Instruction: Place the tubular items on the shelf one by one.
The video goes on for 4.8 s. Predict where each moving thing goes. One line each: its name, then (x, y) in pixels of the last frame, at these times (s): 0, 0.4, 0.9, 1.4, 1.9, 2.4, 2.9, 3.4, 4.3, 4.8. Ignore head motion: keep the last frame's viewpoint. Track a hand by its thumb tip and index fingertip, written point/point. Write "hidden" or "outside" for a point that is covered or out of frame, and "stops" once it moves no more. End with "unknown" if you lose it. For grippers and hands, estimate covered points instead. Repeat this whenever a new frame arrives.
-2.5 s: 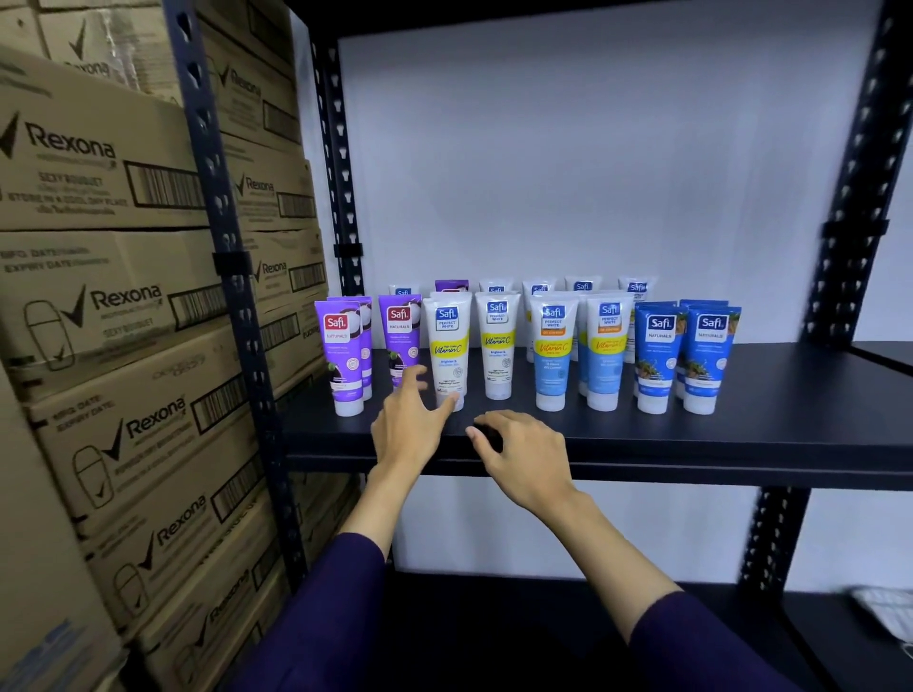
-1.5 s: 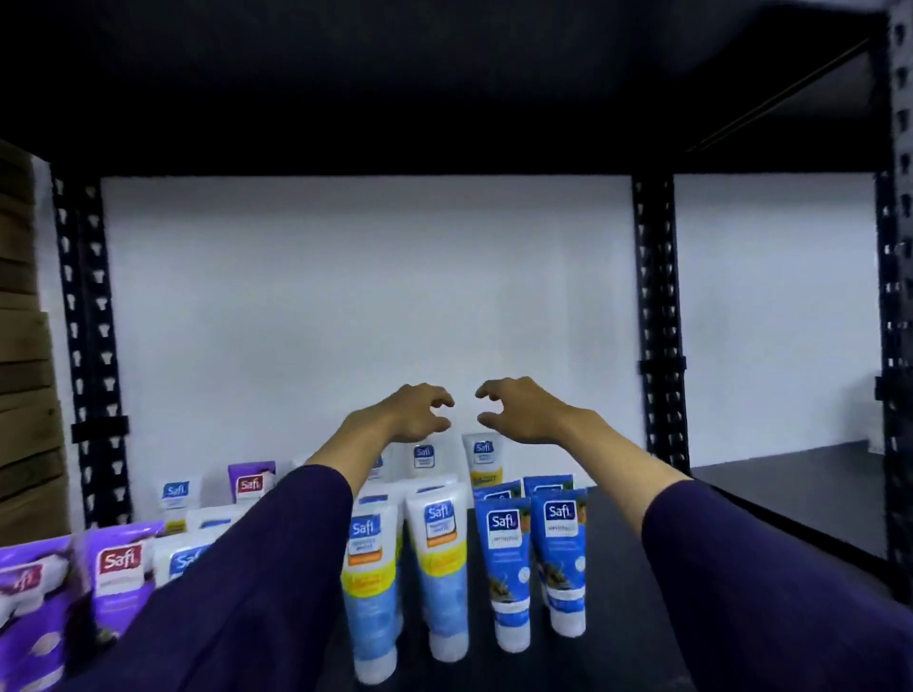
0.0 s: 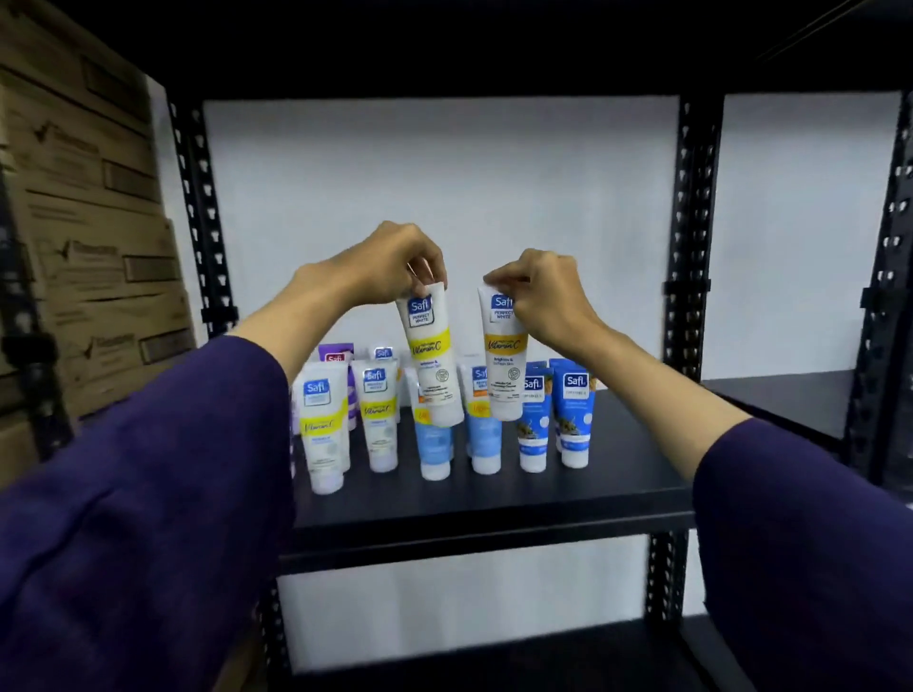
white Safi tube with yellow band: (431, 354) (408, 437) (427, 434) (382, 429) stops
white Safi tube with orange-yellow band: (505, 351) (474, 436) (473, 432) (475, 432) (478, 431) (532, 418) (652, 418) (630, 401) (621, 391) (621, 391)
left hand: (413, 286)/(437, 285) (386, 365)/(417, 368) (450, 451)/(419, 382) (403, 467)/(358, 405) (394, 464)/(354, 405) (489, 466)/(483, 446) (581, 474)/(574, 467) (578, 475)/(571, 468) (568, 448)/(569, 444) (407, 311)/(413, 307)
right hand: (519, 286)/(492, 272) (484, 374)/(462, 364) (468, 436)/(502, 376) (464, 466)/(501, 393) (467, 467)/(502, 395) (512, 454)/(559, 387) (633, 451)/(681, 388) (618, 432)/(645, 366) (616, 408)/(615, 389) (457, 316)/(454, 293)

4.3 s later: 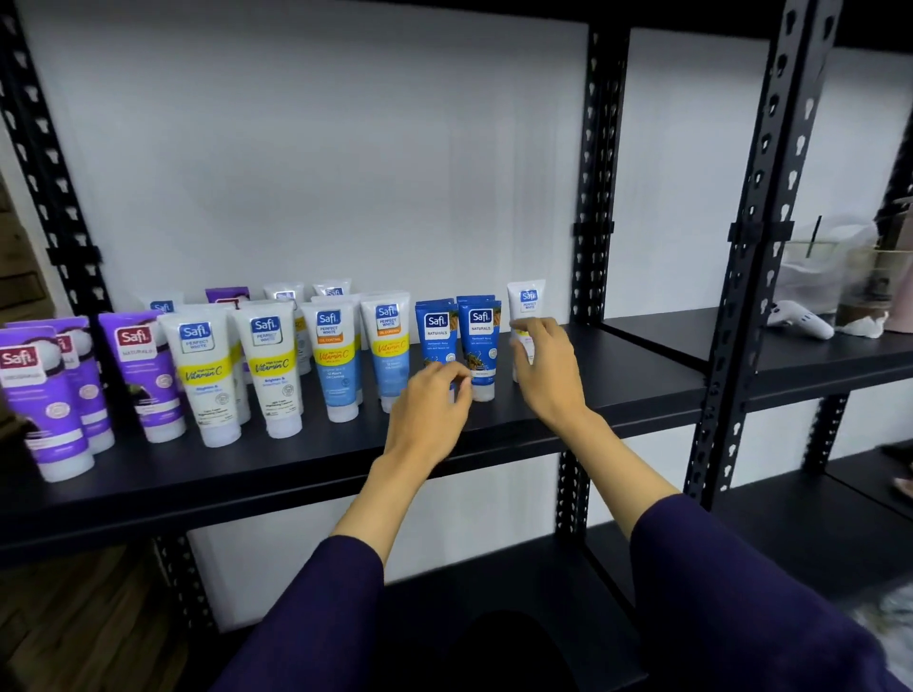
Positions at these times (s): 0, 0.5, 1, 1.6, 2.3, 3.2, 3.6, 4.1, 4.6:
white Safi tube with orange-yellow band: (285, 293) (285, 293) (285, 293) (288, 290) (273, 190) (337, 371) (338, 366) (482, 342) (552, 334)
white Safi tube with orange-yellow band: (332, 288) (332, 288) (332, 288) (335, 285) (362, 191) (407, 363) (410, 359) (557, 332) (604, 333)
left hand: (469, 377)/(471, 375) (296, 242)/(305, 238) (285, 273)/(298, 263) (288, 284)/(307, 278) (261, 144)/(300, 111) (352, 336)/(353, 293) (370, 387)/(337, 317) (511, 386)/(482, 305) (582, 376)/(554, 299)
right hand: (516, 338)/(516, 321) (353, 247)/(351, 224) (327, 274)/(316, 263) (338, 282)/(324, 269) (373, 130)/(348, 102) (403, 345)/(399, 294) (396, 401)/(431, 333) (534, 364)/(585, 298) (583, 372)/(627, 313)

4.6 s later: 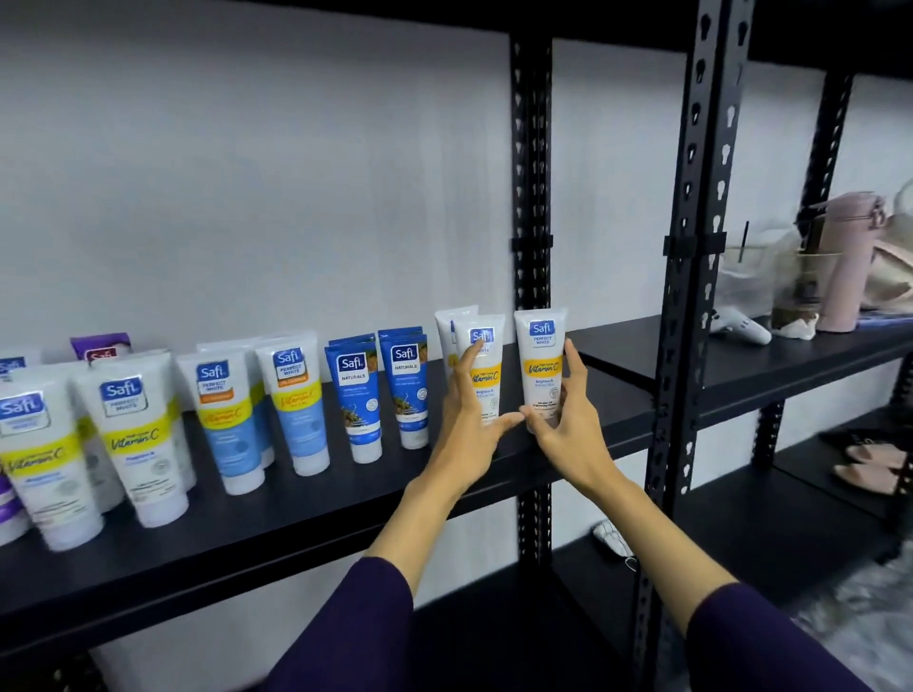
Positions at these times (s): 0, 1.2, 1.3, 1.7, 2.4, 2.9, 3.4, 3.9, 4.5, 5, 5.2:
white Safi tube with orange-yellow band: (484, 372) (469, 371) (468, 371) (468, 371) (445, 387) stops
white Safi tube with orange-yellow band: (542, 365) (509, 351) (509, 351) (510, 351) (500, 351) stops
white Safi tube with orange-yellow band: (14, 362) (14, 362) (14, 362) (14, 362) (14, 362) (14, 362) (14, 362) (11, 373) outside outside (97, 458)
purple Safi Naturals tube: (101, 347) (101, 347) (101, 347) (101, 347) (101, 347) (101, 347) (101, 347) (90, 357) (21, 181) (133, 343) (205, 405)
left hand: (522, 414)/(483, 332) (479, 431)/(461, 344) (478, 432)/(459, 344) (478, 430)/(458, 344) (378, 343)/(394, 334) outside/(11, 311) outside/(43, 329) (7, 378)/(31, 371) outside outside (63, 403)/(128, 348)
right hand: (524, 408)/(566, 340) (503, 391)/(529, 326) (504, 392)/(530, 326) (504, 397)/(529, 328) (434, 327)/(436, 313) (113, 304)/(118, 278) (78, 323)/(69, 304) (87, 353)/(61, 345) outside (92, 258)/(61, 207) (182, 335)/(149, 303)

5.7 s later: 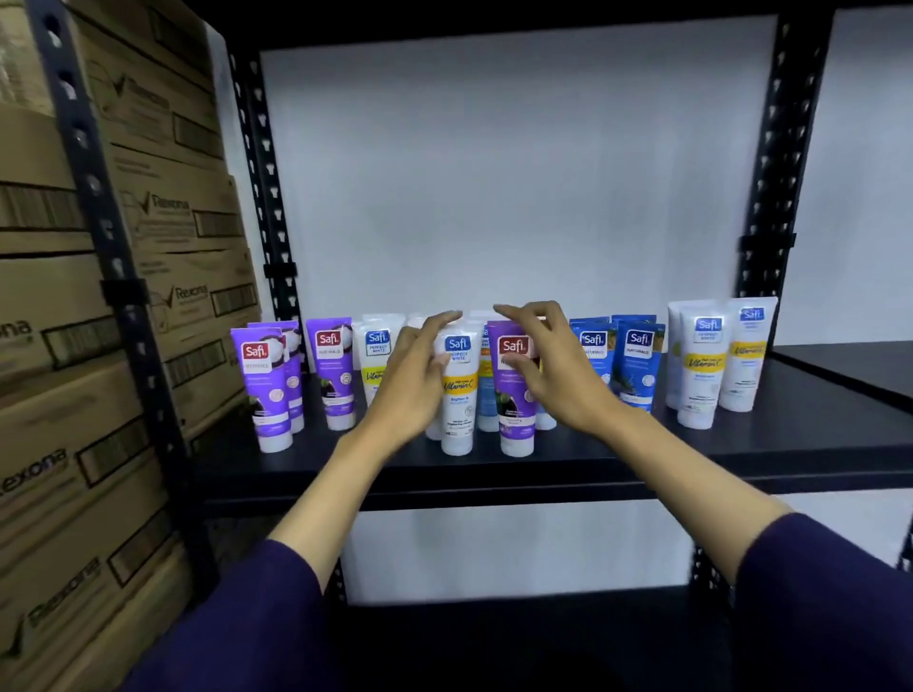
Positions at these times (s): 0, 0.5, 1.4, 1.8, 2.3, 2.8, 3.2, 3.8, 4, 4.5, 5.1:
white Safi tube with orange-yellow band: (458, 388) (456, 388) (454, 383) (454, 383) (454, 383) (454, 383) (523, 382) (764, 377) (764, 376) (763, 369) (779, 367)
purple Safi Naturals tube: (515, 387) (516, 384) (402, 363) (324, 391) (320, 386) stops
left hand: (439, 354)/(460, 311) (469, 409)/(434, 359) (323, 443)/(323, 427) (260, 476)/(258, 460) (259, 476)/(257, 460) (351, 472)/(352, 459) (439, 452)/(440, 448) (606, 442)/(595, 439) (608, 442)/(596, 434) (609, 440)/(594, 434) (671, 423)/(660, 396)
right hand: (512, 353)/(498, 306) (502, 418)/(537, 357) (393, 407)/(424, 336) (319, 423)/(338, 374) (316, 423)/(335, 389) (435, 413)/(488, 382) (498, 406)/(544, 350) (726, 407)/(776, 350) (730, 408)/(794, 361) (740, 413)/(776, 365) (746, 404)/(799, 370)

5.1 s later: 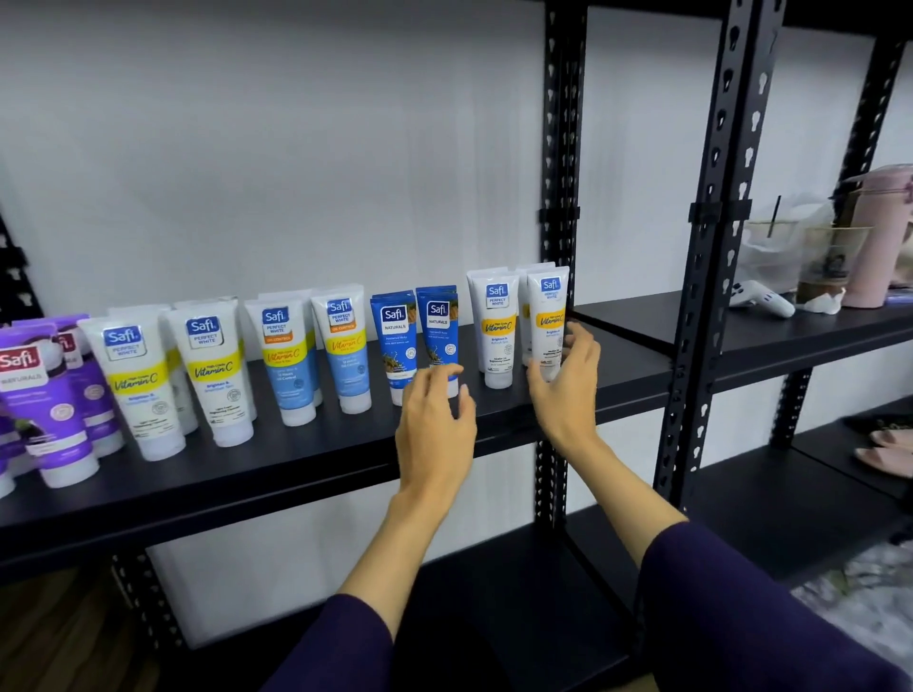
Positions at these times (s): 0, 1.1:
left hand: (463, 388)/(454, 363) (417, 380)/(377, 348)
right hand: (530, 360)/(566, 325) (429, 367)/(471, 319)

